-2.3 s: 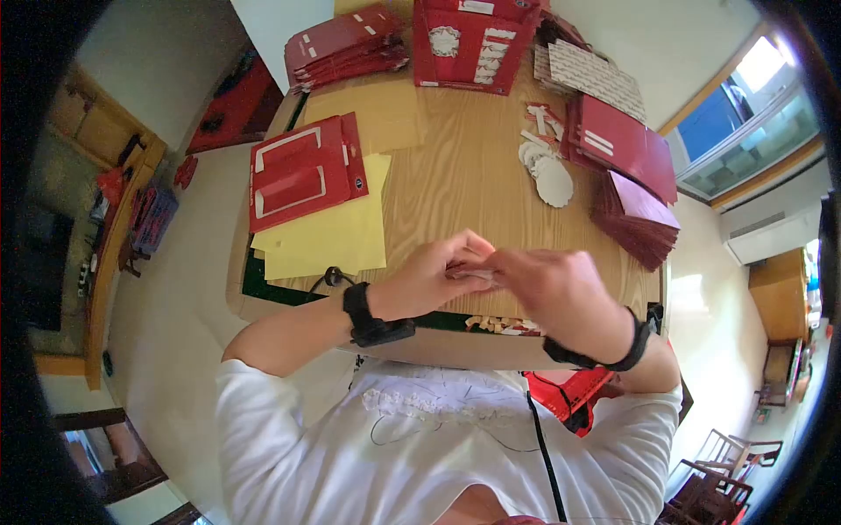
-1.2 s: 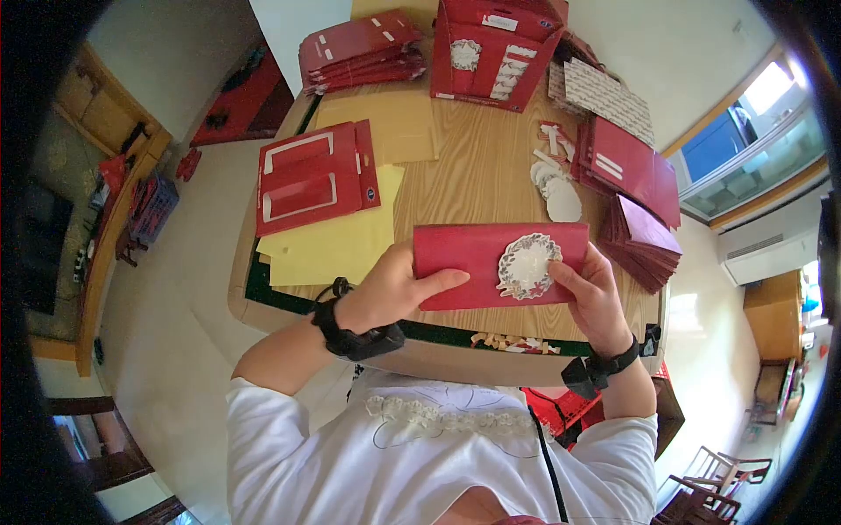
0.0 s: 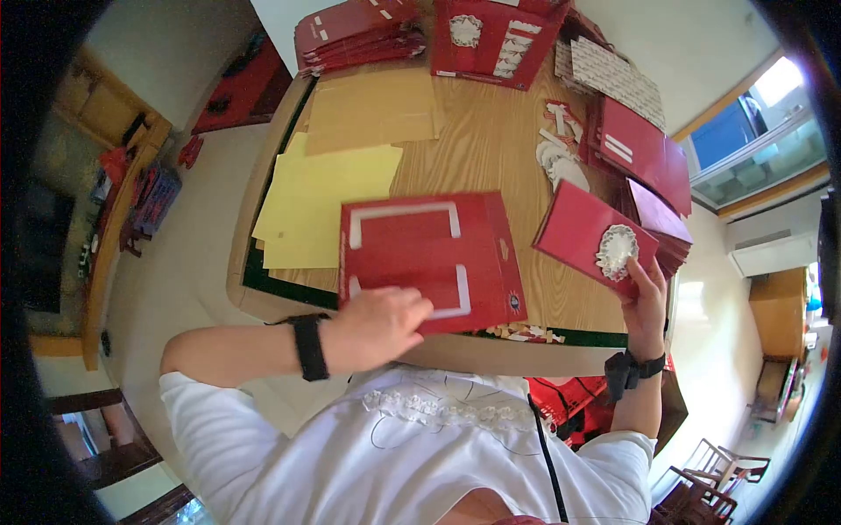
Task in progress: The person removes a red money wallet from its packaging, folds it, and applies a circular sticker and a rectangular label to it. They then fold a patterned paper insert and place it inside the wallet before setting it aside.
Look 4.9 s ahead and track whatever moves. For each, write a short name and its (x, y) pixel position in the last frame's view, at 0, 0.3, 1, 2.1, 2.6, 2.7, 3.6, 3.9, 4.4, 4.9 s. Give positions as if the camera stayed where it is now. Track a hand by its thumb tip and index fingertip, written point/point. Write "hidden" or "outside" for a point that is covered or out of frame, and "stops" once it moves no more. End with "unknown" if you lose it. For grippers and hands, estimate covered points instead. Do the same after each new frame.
red money wallet with white wreath decoration: (595, 240) (584, 263) (572, 267) (548, 288) stops
red windowed packaging sleeve: (428, 262) (445, 280) (447, 296) (453, 308) stops
left hand: (418, 339)/(415, 320) (433, 334)/(439, 301) (423, 325)/(434, 287) (427, 333)/(443, 305) (430, 334)/(447, 310) (429, 334)/(447, 309) (429, 333)/(447, 311) (429, 334)/(447, 312) stops
right hand: (634, 260)/(633, 241) (620, 275)/(621, 256) (605, 276)/(606, 260) (579, 286)/(577, 270) (580, 291)/(580, 273) (578, 291)/(579, 272) (577, 294)/(575, 278) (579, 298)/(584, 281) (578, 298)/(580, 279) (574, 296)/(577, 280)

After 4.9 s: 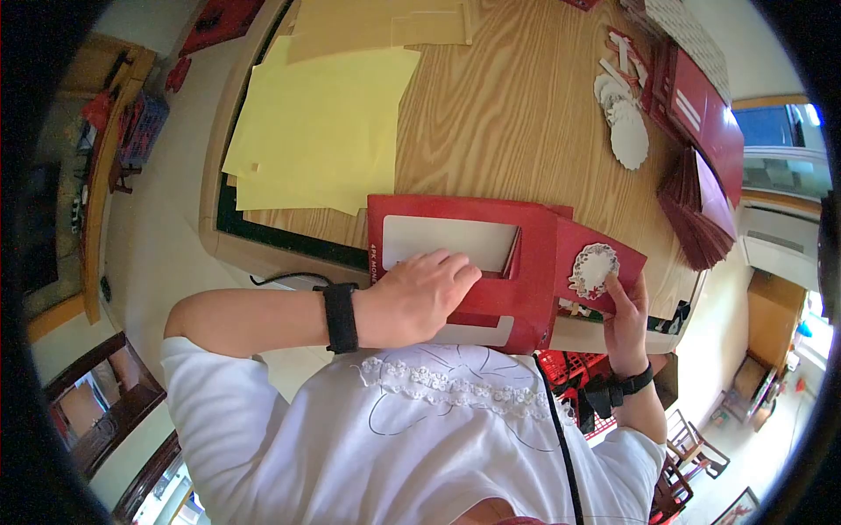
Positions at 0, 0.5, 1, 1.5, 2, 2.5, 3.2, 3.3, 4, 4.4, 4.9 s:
red money wallet with white wreath decoration: (581, 265) (580, 257) (579, 259) (556, 258) (531, 253) (510, 248) (485, 253) (484, 252) (485, 256) (474, 256) (485, 251)
red windowed packaging sleeve: (469, 282) (470, 284) (472, 285) (471, 284) (475, 284) (482, 278) (478, 285) (478, 285) (486, 288) (489, 291) (489, 284)
left hand: (443, 308)/(469, 276) (442, 309)/(469, 279) (443, 312)/(472, 280) (444, 309)/(471, 276) (444, 310)/(469, 276) (426, 266)/(434, 210) (398, 264)/(383, 183) (401, 263)/(383, 184) (399, 264)/(388, 185) (412, 272)/(399, 186) (416, 249)/(401, 177)
right hand: (613, 277)/(618, 256) (615, 265)/(616, 243) (613, 271)/(620, 248) (597, 263)/(601, 239) (581, 258)/(582, 235) (574, 258)/(565, 235) (554, 280)/(544, 241) (554, 274)/(543, 239) (553, 274)/(542, 247) (541, 272)/(531, 257) (575, 271)/(559, 255)

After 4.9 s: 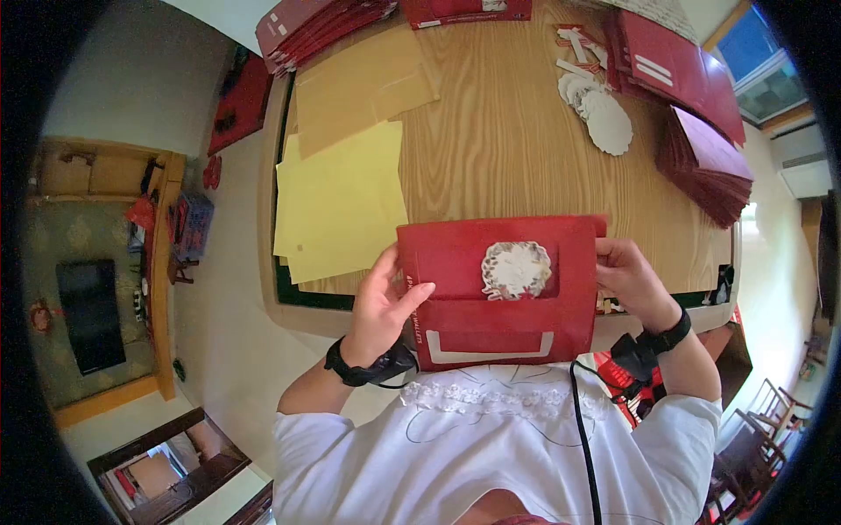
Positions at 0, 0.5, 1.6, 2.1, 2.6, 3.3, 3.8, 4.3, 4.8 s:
red money wallet with white wreath decoration: (489, 272) (443, 217) (445, 224) (442, 220) (465, 239) (482, 230) (467, 229) (474, 233) (461, 235)
red windowed packaging sleeve: (499, 299) (465, 246) (471, 254) (465, 252) (484, 274) (498, 268) (487, 269) (490, 272) (482, 272)
left hand: (430, 284)/(407, 229) (387, 250)/(373, 212) (436, 285)/(433, 250) (448, 279)/(451, 244) (440, 299)/(454, 261) (459, 299)/(477, 276) (434, 287)/(453, 257) (443, 300)/(457, 272) (445, 293)/(457, 271)
right hand: (579, 268)/(562, 258) (581, 188)/(570, 193) (503, 247)/(485, 231) (498, 270)/(475, 247) (572, 256)/(569, 249) (533, 308)/(514, 279) (551, 271)/(553, 246) (537, 314)/(514, 283) (511, 299)/(501, 278)

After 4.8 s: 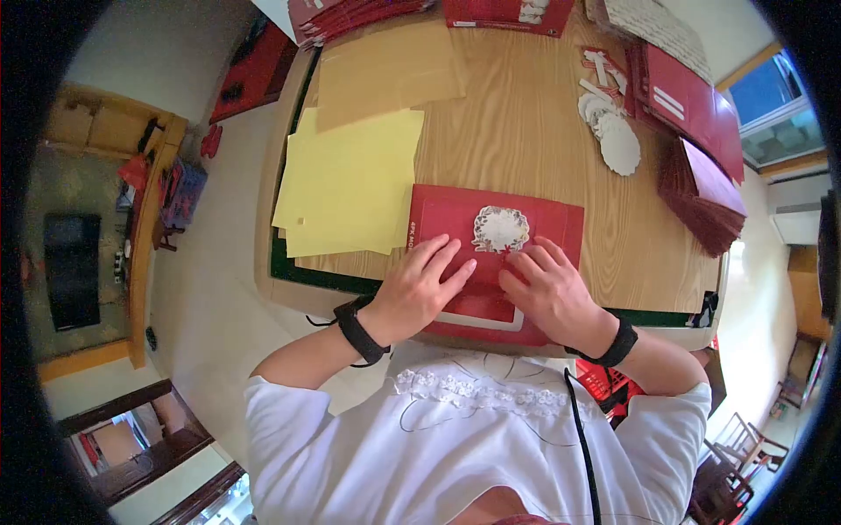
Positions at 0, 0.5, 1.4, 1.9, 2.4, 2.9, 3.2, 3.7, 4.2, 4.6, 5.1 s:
red money wallet with white wreath decoration: (480, 227) (346, 142) (319, 139) (317, 132) stops
red windowed packaging sleeve: (494, 265) (398, 180) (348, 158) (340, 158) stops
bow-patterned paper wallet: (657, 31) (657, 31) (646, 9) (641, 1) (573, 96) (551, 290) (545, 174) (557, 187) (550, 183) (532, 187) (500, 223)
left hand: (452, 283)/(466, 263) (339, 215)/(336, 176) (357, 234)/(354, 201) (373, 244)/(363, 207) (266, 131)/(358, 84) (422, 217)/(428, 159) (419, 167)/(359, 95) (490, 207)/(430, 87) (455, 183)/(487, 139) (417, 161)/(471, 140) (434, 169)/(489, 133)
right hand: (516, 296)/(508, 274) (691, 155)/(690, 136) (634, 27)/(636, 29) (663, 14)/(663, 16) (625, 254)/(585, 234) (754, 303)/(732, 209) (668, 227)/(653, 196) (629, 224)/(622, 190) (605, 208)/(598, 178) (615, 203)/(601, 158) (572, 233)/(517, 160)

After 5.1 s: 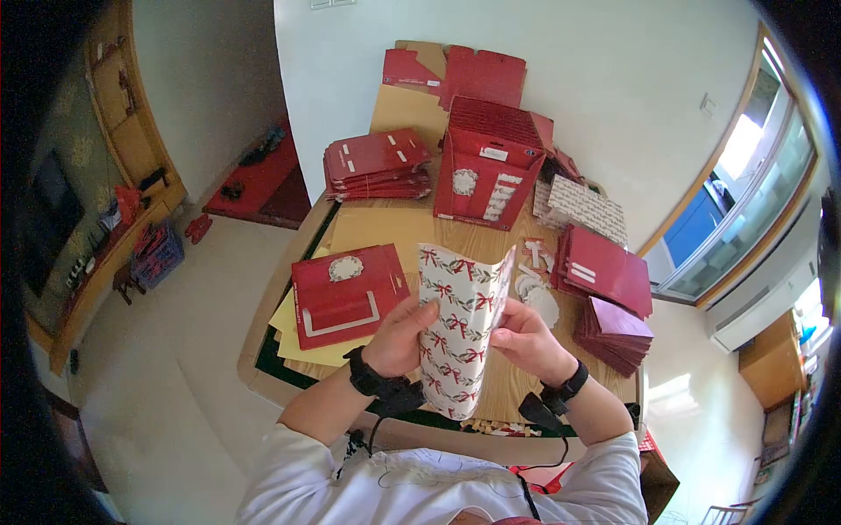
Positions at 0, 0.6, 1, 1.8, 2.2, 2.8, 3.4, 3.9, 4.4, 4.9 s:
bow-patterned paper wallet: (460, 331) (457, 319) (455, 348) (463, 313) (435, 323) (434, 329) (398, 334) stops
small ribbon-shaped label: hidden hidden hidden hidden hidden (533, 264) (455, 333) (413, 327) (412, 312) (416, 311)
left hand: (432, 304)/(459, 291) (426, 282)/(460, 282) (449, 329)/(455, 335) (453, 346)/(456, 346) (430, 320)/(439, 323) (433, 333)/(441, 307) (453, 338)/(456, 329) (410, 332)/(408, 332) (410, 328)/(415, 339) (411, 326)/(417, 338)
right hand: (493, 333)/(470, 305) (467, 333)/(460, 304) (489, 316)/(483, 329) (479, 348)/(472, 345) (501, 321)/(497, 323) (532, 269)/(537, 262) (466, 333)/(463, 324) (422, 321)/(421, 312) (430, 263)/(433, 262) (427, 247)/(431, 246)

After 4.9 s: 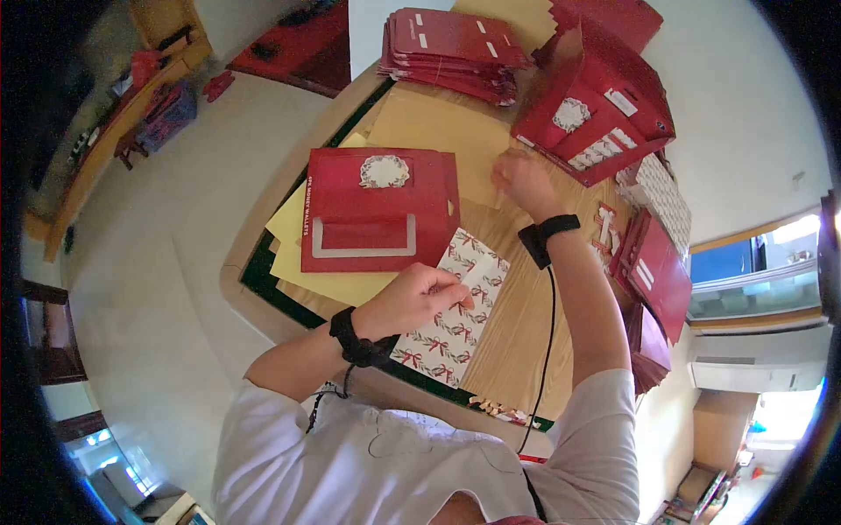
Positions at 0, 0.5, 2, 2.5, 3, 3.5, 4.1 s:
small ribbon-shaped label: (477, 273) (479, 275) (515, 353) (517, 353) (515, 351) (512, 355) (510, 359)
left hand: (465, 293)/(467, 307) (470, 294)/(468, 308) (506, 358)/(502, 360) (509, 358)/(502, 360) (507, 358)/(500, 361) stops
right hand: (497, 174)/(501, 174) (507, 167)/(507, 163) (527, 367)/(532, 361) (523, 367)/(531, 355) (523, 364)/(530, 353) (517, 367)/(527, 357) (518, 369)/(525, 359)

